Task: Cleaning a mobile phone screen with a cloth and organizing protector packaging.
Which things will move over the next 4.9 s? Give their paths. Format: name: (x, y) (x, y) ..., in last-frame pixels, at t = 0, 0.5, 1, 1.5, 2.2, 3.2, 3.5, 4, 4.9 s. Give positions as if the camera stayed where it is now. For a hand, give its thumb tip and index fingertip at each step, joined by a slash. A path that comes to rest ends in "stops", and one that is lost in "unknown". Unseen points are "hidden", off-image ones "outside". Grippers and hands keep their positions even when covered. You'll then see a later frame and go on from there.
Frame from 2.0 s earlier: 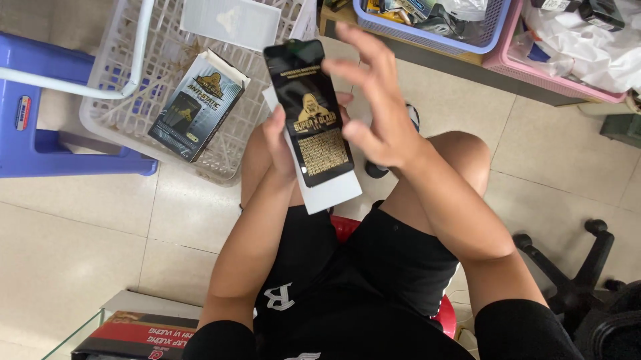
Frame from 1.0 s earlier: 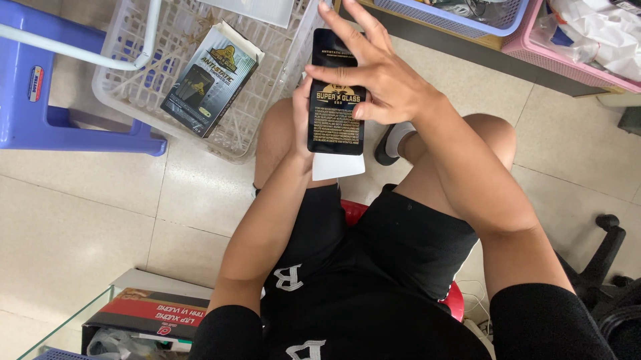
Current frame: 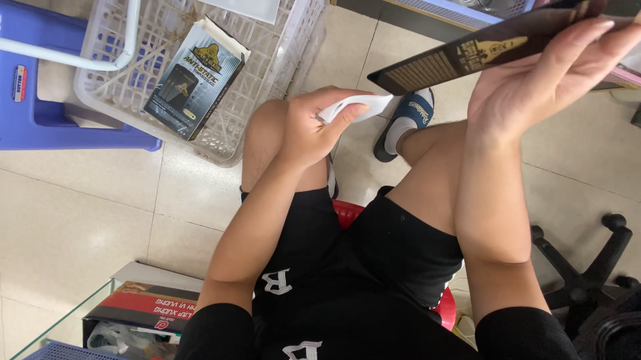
black Super Glass screen protector: (481, 50) (482, 61) (483, 92) (481, 91) (475, 89) (346, 87) hidden hidden hidden
white protective sleeve: (356, 106) (366, 113) (358, 124) (353, 120) (353, 113) (342, 108) (332, 109) (349, 47) (328, 103)
anti-static screen protector box: (196, 79) (196, 79) (196, 79) (196, 79) (196, 79) (196, 79) (196, 79) (208, 68) (223, 135)
left hand: (361, 103)/(365, 92) (376, 117)/(370, 99) (371, 123)/(357, 112) (370, 123)/(348, 118) (372, 119)/(362, 109) (347, 101)/(343, 91) (338, 94)/(337, 83) (229, 83)/(203, 27) (243, 154)/(214, 107)
right hand: (580, 31)/outside (569, 51)/(626, 19) (572, 95)/(619, 70) (565, 105)/(618, 79) (538, 97)/(594, 64) (354, 100)/(369, 87) (342, 106)/(352, 91) (396, 34)/(403, 19) (379, 102)/(405, 78)

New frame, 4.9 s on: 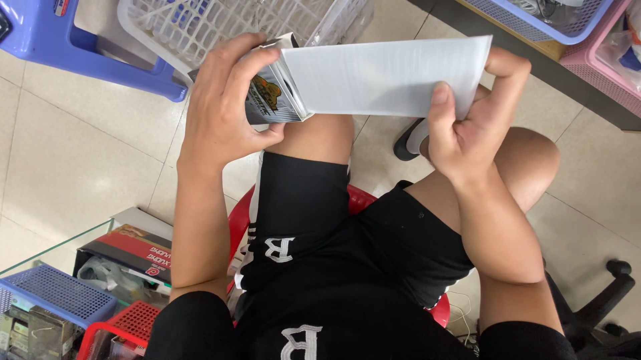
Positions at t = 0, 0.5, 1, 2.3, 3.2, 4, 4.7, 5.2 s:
white protective sleeve: (386, 78) (371, 85) (381, 97) hidden hidden hidden hidden hidden
anti-static screen protector box: (268, 88) (271, 98) (281, 103) (257, 14) (241, 38) stops
white protective sleeve: outside outside outside outside outside (353, 156) (373, 162) (362, 131)
black Super Glass screen protector: hidden hidden hidden hidden hidden (360, 122) (410, 132) (401, 122)
left hand: (281, 115)/(271, 54) (295, 123)/(274, 76) (300, 127)/(286, 72) (277, 56)/outside (273, 36)/outside (368, 169)/(382, 148) (385, 180)/(415, 157) (348, 123)/(405, 115)
right hand: (441, 87)/(474, 67) (429, 88)/(456, 67) (429, 109)/(470, 89) (346, 7)/outside outside (382, 113)/(384, 106) (436, 120)/(436, 118) (475, 52)/(459, 65)

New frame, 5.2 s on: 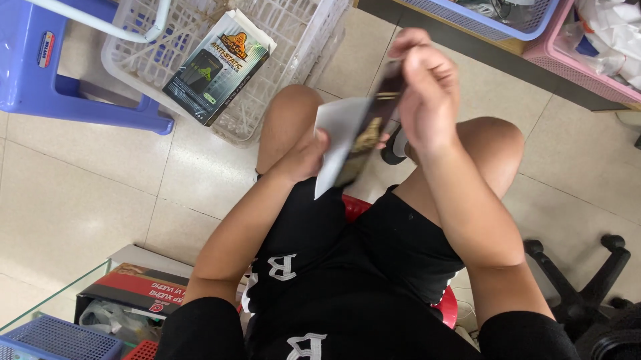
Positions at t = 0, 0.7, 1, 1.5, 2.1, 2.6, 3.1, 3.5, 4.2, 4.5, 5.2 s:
anti-static screen protector box: (219, 68) (219, 68) (219, 68) (219, 68) (219, 68) (219, 68) (219, 68) (219, 68) (219, 68) (219, 68) (229, 54)
white protective sleeve: (337, 138) (296, 156) (303, 174) (312, 172) (315, 159) (343, 144) (357, 143) (362, 148) (355, 145) (350, 135) (358, 48)
black Super Glass screen protector: (371, 126) (316, 96) (308, 96) (308, 92) (339, 114) (385, 129) (453, 103) (438, 101) (358, 107) hidden hidden
left hand: (321, 133)/(375, 119) (281, 85)/(332, 76) (275, 86)/(324, 76) (275, 84)/(319, 67) (310, 100)/(361, 108) (351, 126)/(357, 118) (352, 140)/(349, 120) (359, 142)/(357, 120) (346, 129)/(344, 119) (337, 114)/(330, 96) (247, 71)/(226, 5)
right hand: (425, 57)/(413, 69) (314, 207)/(291, 178) (315, 206)/(290, 173) (321, 201)/(297, 161) (381, 58)/(360, 23) (393, 121)/(392, 98) (491, 108)/(567, 72) (458, 99)/(526, 58) (350, 116)/(366, 98) (348, 131)/(348, 100) (402, 44)/(409, 33)

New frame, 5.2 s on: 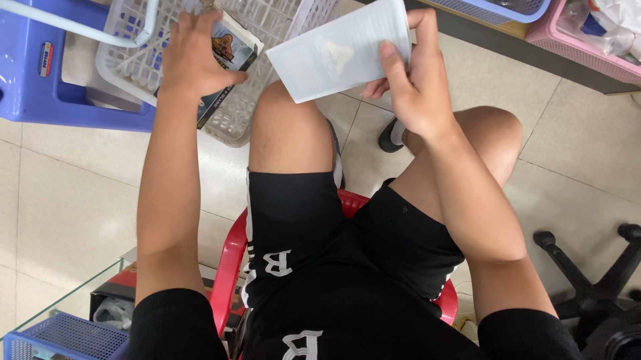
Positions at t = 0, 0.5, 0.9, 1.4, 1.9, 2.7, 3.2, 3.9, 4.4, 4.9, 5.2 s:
anti-static screen protector box: (222, 62) (247, 107) (249, 112) (260, 112) (260, 111) (281, 123) (289, 141) (297, 131) (298, 129) (296, 132) (296, 138)
white protective sleeve: (340, 52) (337, 88) (338, 100) (347, 86) (347, 83) hidden hidden hidden hidden hidden hidden
left hand: (241, 78)/(216, 14) (270, 120)/(232, 78) (285, 125)/(240, 84) (293, 125)/(252, 79) (293, 124)/(251, 78) (308, 144)/(289, 85) (324, 166)/(298, 98) (331, 150)/(310, 102) (336, 150)/(325, 124) (338, 148)/(319, 107) (340, 150)/(322, 100)
right hand: (387, 44)/(395, 32) (396, 103)/(416, 87) (387, 99)/(399, 87) (395, 93)/(413, 83) (393, 88)/(408, 80) (348, 133)/(376, 64) (337, 141)/(322, 99) (334, 149)/(329, 98) (339, 127)/(329, 91) (338, 146)/(325, 102) (313, 193)/(312, 125)

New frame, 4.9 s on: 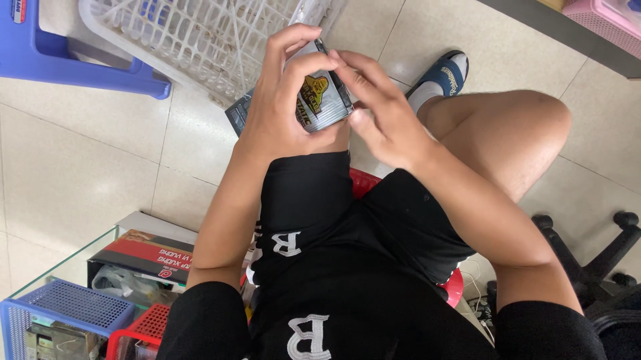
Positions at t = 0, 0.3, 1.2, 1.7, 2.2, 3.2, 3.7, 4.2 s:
anti-static screen protector box: (306, 94) (304, 102) (303, 109) (316, 141) (389, 84) outside hidden hidden
left hand: (347, 118)/(331, 67) (348, 120)/(335, 59) (341, 132)/(326, 65) (290, 206)/(317, 111) (398, 100)/(400, 56) (516, 40)/outside (512, 58)/(549, 7) (510, 48)/(541, 8)
right hand: (349, 115)/(336, 62) (317, 166)/(319, 89) (319, 148)/(326, 72) (328, 167)/(312, 124) (403, 94)/(419, 46) outside unknown

